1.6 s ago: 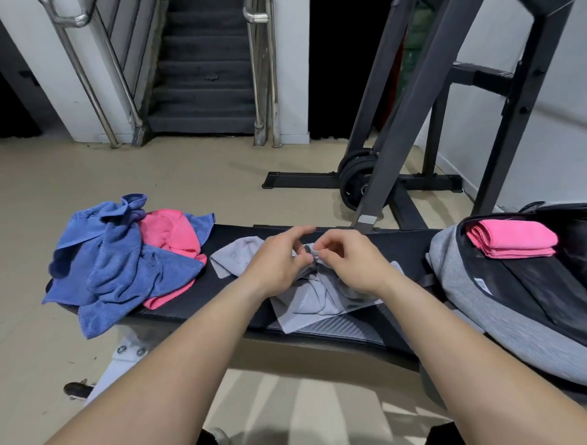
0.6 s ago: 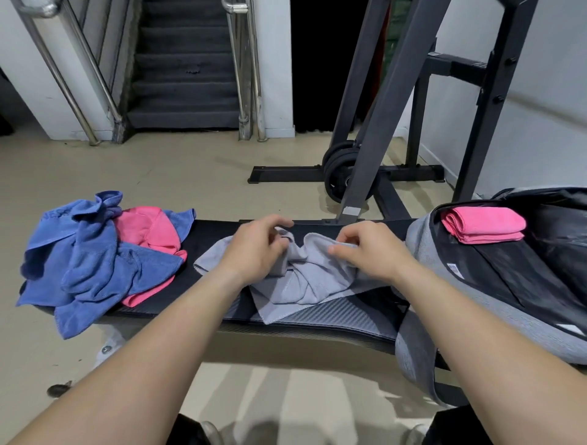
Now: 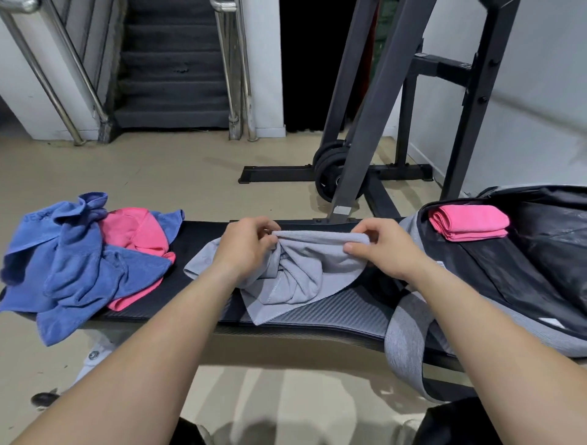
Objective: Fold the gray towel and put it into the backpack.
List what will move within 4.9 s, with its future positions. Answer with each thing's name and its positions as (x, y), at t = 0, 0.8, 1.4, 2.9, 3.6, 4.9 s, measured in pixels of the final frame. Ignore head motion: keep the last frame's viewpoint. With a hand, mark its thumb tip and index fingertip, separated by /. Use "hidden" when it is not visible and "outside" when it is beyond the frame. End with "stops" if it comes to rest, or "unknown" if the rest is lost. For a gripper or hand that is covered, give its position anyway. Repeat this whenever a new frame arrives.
gray towel: (295, 271) (277, 283) (279, 284) (350, 273) (322, 261) (289, 272)
left hand: (274, 236)/(280, 233) (271, 268)/(284, 252) (296, 260)/(274, 259) (302, 231)/(306, 235) (222, 242)/(225, 241) (213, 196)/(203, 198)
right hand: (343, 246)/(350, 244) (289, 263)/(291, 257) (297, 270)/(299, 261) (405, 181)/(396, 191) (380, 165)/(370, 176) (367, 188)/(356, 189)

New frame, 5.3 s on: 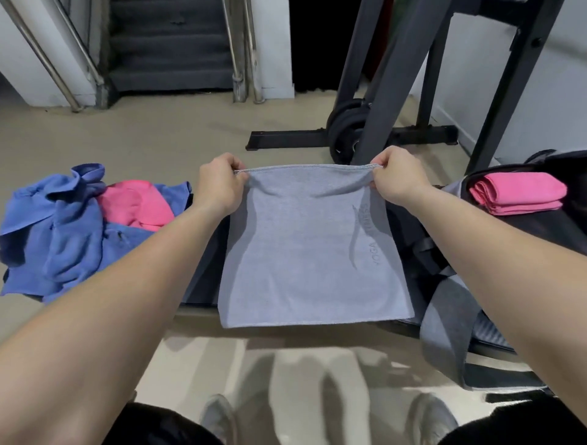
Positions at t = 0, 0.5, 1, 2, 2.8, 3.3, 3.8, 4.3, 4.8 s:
gray towel: (314, 246) (311, 244) (311, 260) (309, 258) (296, 258) (298, 258) (277, 233) (330, 248) (331, 249)
left hand: (239, 170)/(243, 173) (228, 195)/(233, 195) (225, 282)/(225, 280) (289, 239)/(285, 223) (243, 250)/(227, 234) (228, 245)/(221, 241) (247, 184)/(253, 171) (331, 229)/(338, 207) (335, 224)/(346, 213)
right hand: (384, 171)/(373, 170) (386, 187)/(381, 190) (405, 270)/(395, 272) (331, 236)/(325, 223) (343, 246)/(348, 213) (314, 279)/(309, 236) (260, 262)/(268, 224) (352, 266)/(355, 227) (369, 223)/(367, 203)

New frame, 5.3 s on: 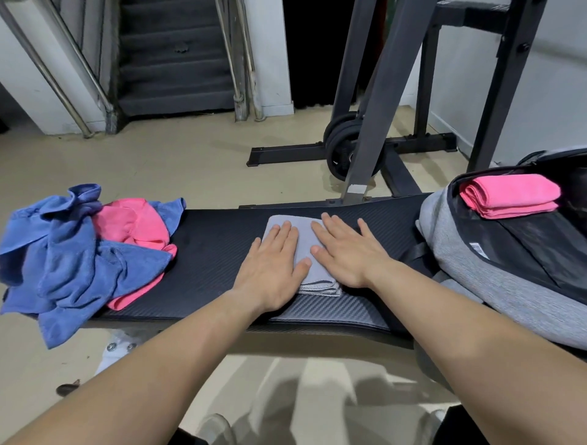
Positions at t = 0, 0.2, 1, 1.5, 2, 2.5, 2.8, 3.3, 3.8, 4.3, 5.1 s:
gray towel: (305, 255) (305, 253) (294, 298) (301, 302) (296, 274) (291, 260) (290, 271) (287, 277) (293, 275) (290, 279) (289, 278)
left hand: (305, 256)/(292, 226) (307, 258)/(294, 227) (276, 256)/(263, 237) (278, 273)/(269, 261) (281, 245)/(256, 236) (264, 243)/(254, 236) (259, 273)/(253, 262) (276, 287)/(256, 282) (285, 252)/(281, 248) (285, 256)/(277, 246) (282, 257)/(283, 239)
right hand: (315, 246)/(316, 220) (315, 249)/(317, 221) (291, 266)/(288, 234) (303, 261)/(296, 236) (316, 249)/(324, 234) (321, 236)/(313, 228) (325, 265)/(319, 257) (298, 261)/(323, 280) (297, 262)/(308, 251) (298, 261)/(306, 246) (297, 278)/(295, 246)

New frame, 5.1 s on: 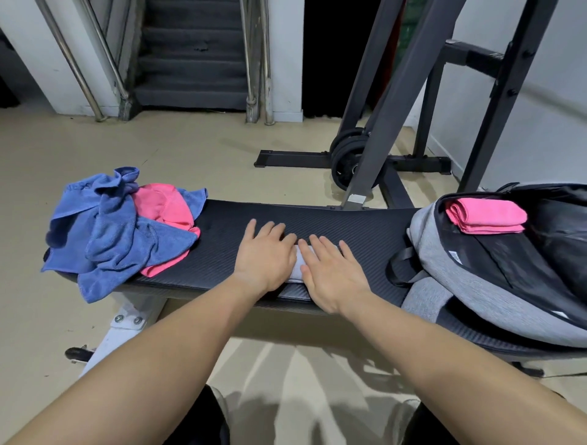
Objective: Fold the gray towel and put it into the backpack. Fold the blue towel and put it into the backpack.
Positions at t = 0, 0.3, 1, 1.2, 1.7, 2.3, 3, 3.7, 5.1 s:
gray towel: (297, 264) (307, 264) (381, 244) (464, 229) (504, 250) (492, 242) (486, 236) (484, 236) hidden
left hand: (294, 246)/(294, 232) (299, 256)/(298, 232) (373, 246)/(356, 232) (458, 218)/(430, 199) (491, 247)/(479, 232) (446, 227)/(445, 209) (426, 222)/(437, 198) (486, 221)/(478, 206) (76, 224)/(69, 202)
right hand: (305, 264)/(304, 238) (314, 258)/(311, 238) (395, 254)/(405, 236) (493, 236)/(499, 232) (532, 249)/(545, 250) (511, 237)/(523, 229) (483, 249)/(491, 221) (493, 231)/(504, 214) (121, 195)/(116, 193)

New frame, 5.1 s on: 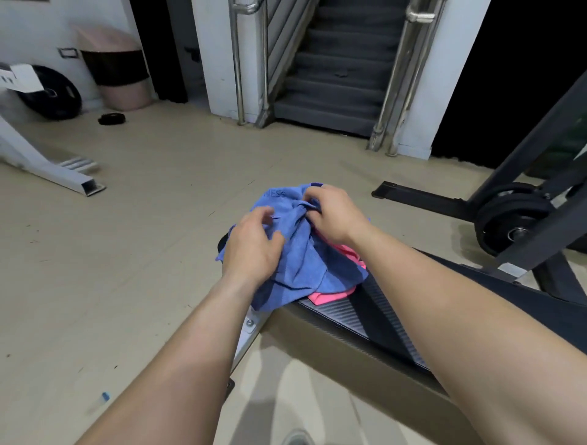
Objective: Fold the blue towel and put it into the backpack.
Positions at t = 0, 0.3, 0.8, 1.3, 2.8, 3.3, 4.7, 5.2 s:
blue towel: (293, 248) (324, 231) outside outside outside outside (582, 361) outside
left hand: (275, 231)/(272, 208) (291, 216)/(294, 217) (510, 208)/(522, 210) outside (573, 296)/(548, 306) (517, 234)/(496, 243) (510, 269)/(488, 277) outside/(584, 325)
right hand: (312, 211)/(307, 208) (363, 179)/(350, 174) outside outside outside outside outside (584, 354)/(581, 350)

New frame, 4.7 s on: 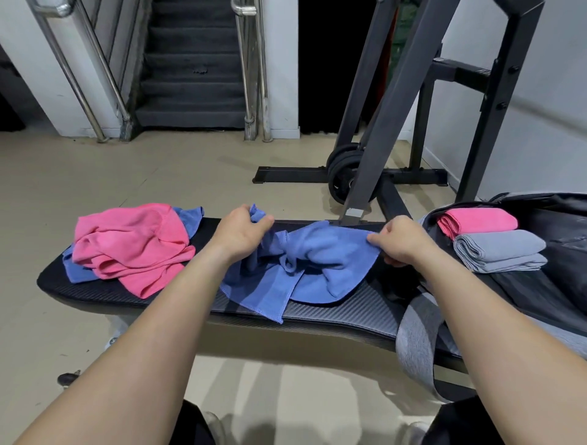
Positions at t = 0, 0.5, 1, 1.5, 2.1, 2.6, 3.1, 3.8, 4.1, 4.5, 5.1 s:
blue towel: (298, 264) (302, 279) (304, 276) (305, 281) (304, 280) (341, 231) (314, 254) (318, 253) (317, 256) stops
left hand: (269, 216)/(257, 227) (315, 244)/(306, 239) (300, 245)/(294, 246) (303, 254)/(308, 245) (311, 248)/(301, 253) (337, 270)/(310, 289) (312, 207)/(309, 207) (303, 201)/(295, 202) (293, 203)/(299, 203) (301, 204)/(303, 205) (287, 228)/(288, 222)
right hand: (371, 237)/(385, 251) (313, 259)/(315, 257) (323, 245)/(324, 255) (315, 254)/(316, 251) (320, 245)/(318, 249) (329, 157)/(321, 164) (305, 167)/(297, 173) (318, 184)/(313, 183) (313, 191)/(309, 190) (309, 199)/(307, 199) (310, 201)/(304, 204)

